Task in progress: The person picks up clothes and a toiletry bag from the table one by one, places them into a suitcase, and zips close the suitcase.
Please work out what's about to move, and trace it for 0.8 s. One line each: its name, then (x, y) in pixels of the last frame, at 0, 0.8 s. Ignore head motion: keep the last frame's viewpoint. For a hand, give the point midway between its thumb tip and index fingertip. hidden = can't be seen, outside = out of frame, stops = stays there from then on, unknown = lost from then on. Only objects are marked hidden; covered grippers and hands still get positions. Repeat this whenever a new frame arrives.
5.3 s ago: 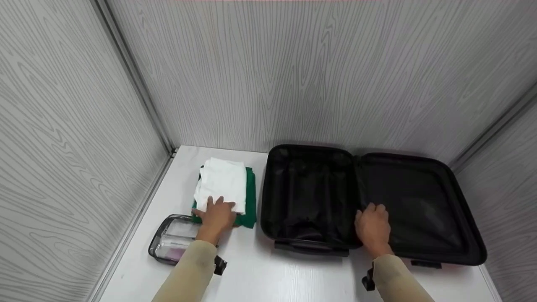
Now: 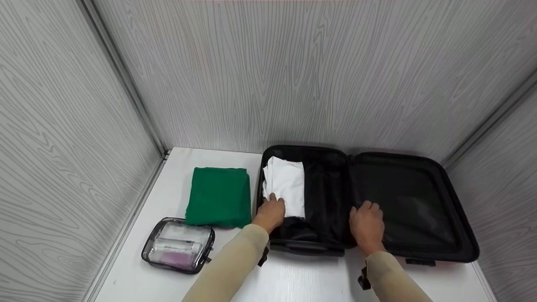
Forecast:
left hand: (275, 204) (248, 181)

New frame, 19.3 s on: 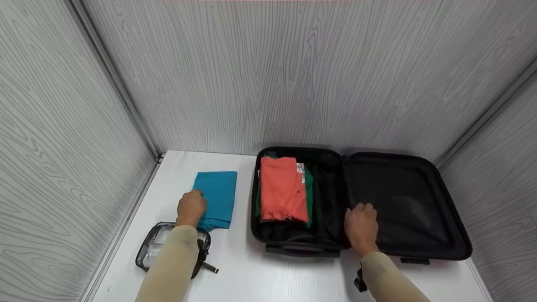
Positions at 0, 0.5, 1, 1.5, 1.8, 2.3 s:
left hand: (201, 192) (193, 198) (197, 201) (200, 192) (203, 189) (208, 184)

